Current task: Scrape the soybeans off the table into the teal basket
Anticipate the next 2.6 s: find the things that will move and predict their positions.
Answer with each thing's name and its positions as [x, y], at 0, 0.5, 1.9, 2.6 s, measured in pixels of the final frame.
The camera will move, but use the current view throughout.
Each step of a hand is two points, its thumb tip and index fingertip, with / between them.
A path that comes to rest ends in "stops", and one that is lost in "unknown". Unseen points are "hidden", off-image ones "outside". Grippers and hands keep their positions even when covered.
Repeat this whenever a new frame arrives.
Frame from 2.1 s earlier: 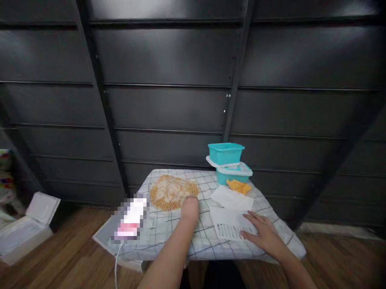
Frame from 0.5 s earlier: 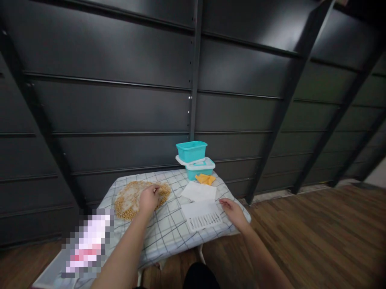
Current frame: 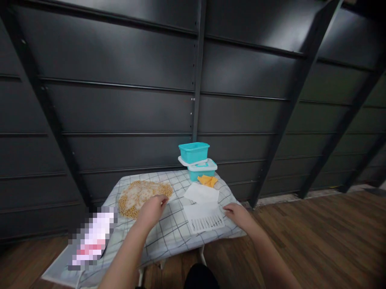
white slotted plastic scraper: [204, 218] [204, 217] [173, 218] [147, 193]
left hand: [166, 201]/[169, 202] [203, 239]/[201, 235] [163, 226]/[167, 227] [133, 207]/[140, 198]
right hand: [227, 212]/[223, 210] [222, 213]/[218, 213] [176, 180]/[174, 178] unknown

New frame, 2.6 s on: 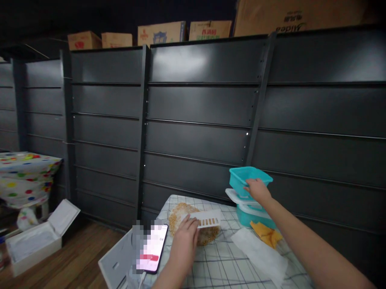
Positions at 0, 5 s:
white slotted plastic scraper: [204, 219] [205, 249]
batch of yellow soybeans: [192, 225] [203, 249]
left hand: [197, 230]/[201, 223] outside

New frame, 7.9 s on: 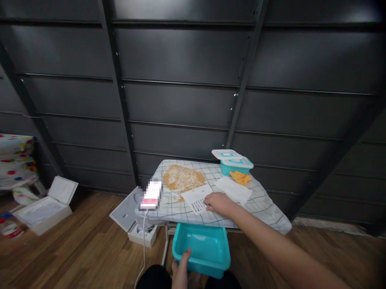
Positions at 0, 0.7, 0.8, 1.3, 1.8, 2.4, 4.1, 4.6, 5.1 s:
white slotted plastic scraper: hidden [195, 197] [194, 198] [197, 200] [199, 195] [193, 189] [193, 203] [198, 207] [202, 211]
open teal basket: [201, 249] [200, 248] [200, 249] [203, 249] [206, 248] [203, 250] [207, 256] [208, 255] [210, 252]
batch of yellow soybeans: [191, 181] [191, 181] [191, 181] [191, 181] [191, 181] [194, 190] [195, 201] [197, 208] [203, 211]

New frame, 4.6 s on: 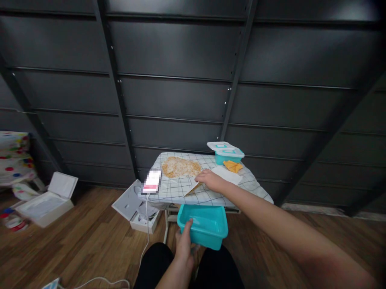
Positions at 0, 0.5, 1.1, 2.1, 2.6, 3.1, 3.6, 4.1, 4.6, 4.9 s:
white slotted plastic scraper: [194, 188] [197, 191] [201, 193] [204, 191] [209, 170] [201, 177] [201, 181] [202, 186] [202, 190] [203, 190]
open teal basket: [203, 225] [204, 223] [210, 222] stops
batch of yellow soybeans: [194, 191] [199, 193] hidden [206, 194] [206, 189] [206, 189] [205, 191] [205, 192] stops
left hand: [189, 218]/[187, 222] [192, 215]/[190, 220] [199, 215]/[198, 219] [202, 212]/[198, 216] [200, 212]/[196, 216] [199, 212]/[196, 215] [199, 215]/[196, 218] stops
right hand: [200, 182]/[197, 185] [204, 185]/[201, 187] [208, 189]/[206, 191] [213, 185]/[208, 186] [218, 169]/[212, 164] [210, 175]/[202, 173] [209, 181]/[203, 180] [209, 187]/[203, 185] [210, 193]/[202, 191] [213, 193]/[201, 188]

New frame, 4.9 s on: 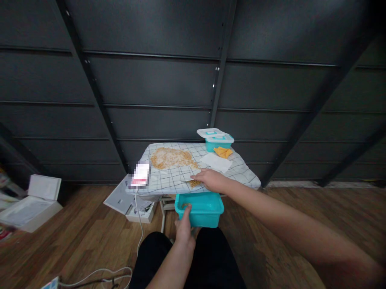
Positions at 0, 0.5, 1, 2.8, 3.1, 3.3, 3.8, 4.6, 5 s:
white slotted plastic scraper: [192, 179] [192, 176] [192, 180] [192, 188] [193, 187] [192, 189] [195, 181] [198, 173] [204, 169]
batch of yellow soybeans: [195, 183] [195, 182] [195, 184] [194, 200] [195, 205] stops
right hand: [202, 181]/[190, 178] [196, 176]/[191, 174] [196, 179]/[190, 177] [198, 183]/[191, 182] [199, 184]/[192, 182] [199, 185]/[192, 184] [203, 177]/[194, 175] [207, 172]/[200, 168] [213, 169]/[207, 163]

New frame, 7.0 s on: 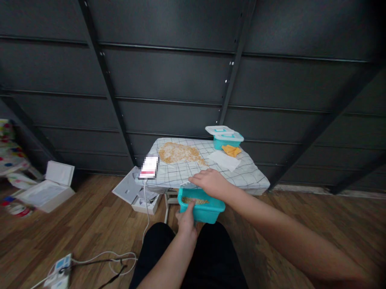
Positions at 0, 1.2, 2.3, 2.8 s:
white slotted plastic scraper: [190, 184] [193, 187] [172, 153] [170, 153]
open teal basket: [201, 206] hidden [195, 203] [192, 200]
batch of yellow soybeans: [197, 201] hidden [190, 197] [188, 195]
right hand: [197, 185]/[191, 181] [201, 187]/[196, 186] [175, 149]/[171, 148] [176, 151]/[170, 151]

